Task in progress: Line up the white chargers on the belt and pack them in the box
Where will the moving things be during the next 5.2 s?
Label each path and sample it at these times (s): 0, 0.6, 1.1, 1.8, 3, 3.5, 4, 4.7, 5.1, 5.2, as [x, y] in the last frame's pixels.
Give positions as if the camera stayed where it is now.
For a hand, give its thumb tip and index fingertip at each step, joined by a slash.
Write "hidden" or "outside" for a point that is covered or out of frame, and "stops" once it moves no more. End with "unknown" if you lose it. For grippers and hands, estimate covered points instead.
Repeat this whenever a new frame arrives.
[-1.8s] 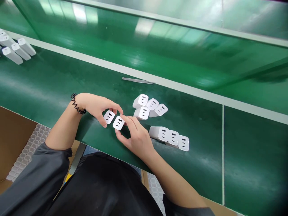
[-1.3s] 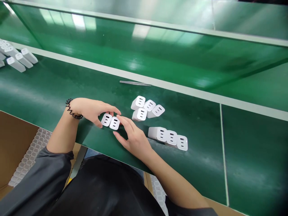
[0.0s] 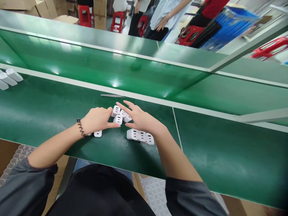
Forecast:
bunch of four white chargers: [121, 115] [119, 115] [118, 112] [63, 96] [17, 81] stops
row of three white chargers: [141, 137] [141, 137] [141, 137] [141, 137] [141, 137] [141, 137] [141, 137] [138, 136] [119, 134] [116, 134]
left hand: [121, 125]/[110, 116] [115, 116]/[103, 115] [114, 120]/[116, 107] unknown
right hand: [128, 123]/[117, 104] [126, 124]/[116, 106] [121, 120]/[117, 104] [63, 101]/[63, 95] [56, 79]/[58, 75] [140, 90]/[141, 89] [160, 124]/[154, 119] [137, 145]/[135, 130] [119, 142]/[117, 130] [117, 142]/[115, 128]

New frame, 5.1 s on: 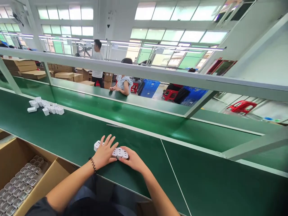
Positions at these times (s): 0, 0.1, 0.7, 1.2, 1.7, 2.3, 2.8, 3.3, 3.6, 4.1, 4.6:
white charger: [97, 146] [97, 146] [100, 148] [101, 147] [102, 147] stops
white charger: [104, 148] [104, 148] [105, 149] [106, 148] [108, 148] [109, 147] stops
left hand: [115, 159]/[118, 145] [110, 153]/[109, 137] [106, 155]/[102, 133] [106, 159]/[107, 137] [108, 154]/[107, 134] [111, 153]/[112, 137] [112, 152]/[112, 135] [110, 155]/[110, 134] stops
right hand: [120, 160]/[119, 150] [119, 159]/[118, 148] [117, 161]/[116, 144] [116, 161]/[118, 141] [117, 158]/[119, 141] [118, 155]/[121, 140] [119, 155]/[124, 140] [120, 157]/[124, 140] [119, 156]/[124, 140] stops

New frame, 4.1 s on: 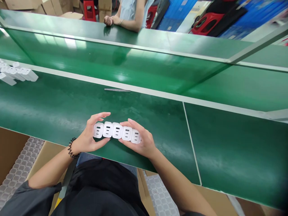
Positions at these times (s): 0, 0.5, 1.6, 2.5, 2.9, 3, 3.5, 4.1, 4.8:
white charger: [98, 130] [98, 129] hidden hidden [90, 140] [85, 148] [85, 148] [82, 141] [78, 133]
white charger: [108, 130] [107, 129] hidden hidden [89, 128] [85, 134] [89, 139] hidden hidden
row of three white chargers: [127, 133] [125, 132] [120, 129] [120, 129] [85, 119] [81, 125] [91, 125] [107, 131] [109, 129]
left hand: [108, 138]/[103, 115] [108, 136]/[103, 112] [116, 136]/[117, 119] [120, 136]/[119, 123] [69, 110]/[95, 112] [63, 114]/[90, 122] [86, 123]/[95, 121] [108, 137]/[105, 124] [113, 142]/[112, 122]
right hand: [120, 138]/[129, 119] [119, 139]/[127, 117] [119, 136]/[121, 112] [122, 137]/[123, 113] [125, 135]/[127, 115] [122, 138]/[124, 119] [119, 141]/[120, 121] [113, 140]/[110, 120] [119, 137]/[116, 117]

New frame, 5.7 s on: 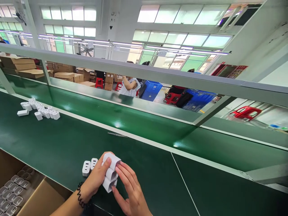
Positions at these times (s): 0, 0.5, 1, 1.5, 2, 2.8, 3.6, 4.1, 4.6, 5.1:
white charger: [86, 169] [86, 169] [90, 175] [104, 192] [105, 191] [104, 192] [105, 193] [107, 194] [126, 192] [148, 189]
white charger: [94, 164] [94, 164] [97, 173] [107, 180] [107, 177] [105, 179] [108, 180] [111, 182] [123, 180] [137, 177]
row of three white chargers: [111, 172] [119, 182] [119, 182] [122, 169] [117, 165] [115, 165] [115, 164] [117, 165] [118, 164] [119, 163]
left hand: [110, 156]/[113, 157] [108, 170]/[107, 155] [99, 177]/[101, 163] [108, 177]/[111, 169] [109, 172]/[113, 166] [108, 171]/[112, 164] [108, 172]/[114, 166] [108, 175]/[115, 169] [101, 162]/[110, 159] [101, 163]/[105, 156]
right hand: [118, 185]/[117, 169] [127, 189]/[130, 172] [123, 185]/[129, 173] [124, 177]/[132, 168] [121, 174]/[123, 164] [117, 182]/[118, 165] [116, 187]/[112, 166] [113, 186]/[118, 165] unknown

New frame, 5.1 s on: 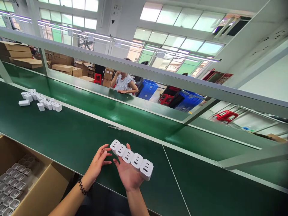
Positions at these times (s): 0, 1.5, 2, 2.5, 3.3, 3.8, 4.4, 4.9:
white charger: [146, 169] [144, 175] [140, 178] [136, 189] [115, 175] [112, 168] [113, 167] [111, 166]
white charger: [137, 161] [133, 170] [129, 172] [127, 179] [116, 166] [110, 158] stops
row of three white chargers: [122, 151] [115, 163] [113, 164] [114, 164] [116, 153] [110, 145] stops
left hand: [106, 150]/[108, 145] [115, 170]/[118, 156] [113, 160]/[114, 157] [111, 157]/[112, 158] [94, 158]/[95, 158] [103, 144]/[101, 138] [107, 146]/[106, 140] [94, 151]/[92, 140]
right hand: [143, 161]/[127, 144] [139, 175]/[117, 150] [131, 165]/[116, 150] [120, 162]/[116, 151] [119, 174]/[114, 145] [114, 163]/[110, 141] [123, 145]/[121, 141] [111, 167]/[106, 142]

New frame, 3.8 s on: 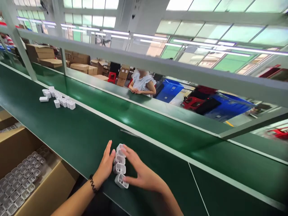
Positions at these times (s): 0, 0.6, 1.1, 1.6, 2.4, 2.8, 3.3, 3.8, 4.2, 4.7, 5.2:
white charger: [122, 181] [122, 180] [120, 178] [117, 172] [130, 165] [132, 168] [143, 172] [142, 177] [134, 168] [93, 174] [39, 168]
white charger: [120, 169] [123, 169] [121, 168] [114, 164] [120, 159] [122, 162] [133, 164] [132, 168] [124, 163] [84, 171] [28, 171]
row of three white chargers: [121, 154] [123, 154] [121, 154] [110, 153] [103, 150] [105, 153] [117, 153] [116, 155] [105, 156] [64, 169] [10, 173]
left hand: [113, 151]/[111, 142] [118, 154]/[116, 145] [103, 157]/[102, 144] [101, 177]/[94, 148] [89, 174]/[76, 143] [97, 170]/[85, 145] [100, 166]/[92, 148] [96, 165]/[89, 148] [73, 185]/[65, 167] [22, 213]/[14, 192] outside
right hand: [124, 176]/[121, 149] [137, 156]/[134, 150] [120, 180]/[117, 148] [116, 163]/[118, 141] [119, 151]/[105, 139] [127, 154]/[112, 142] [139, 156]/[126, 144] [138, 160]/[126, 146] [126, 158]/[109, 148] [85, 166]/[70, 153] [16, 168]/[22, 152]

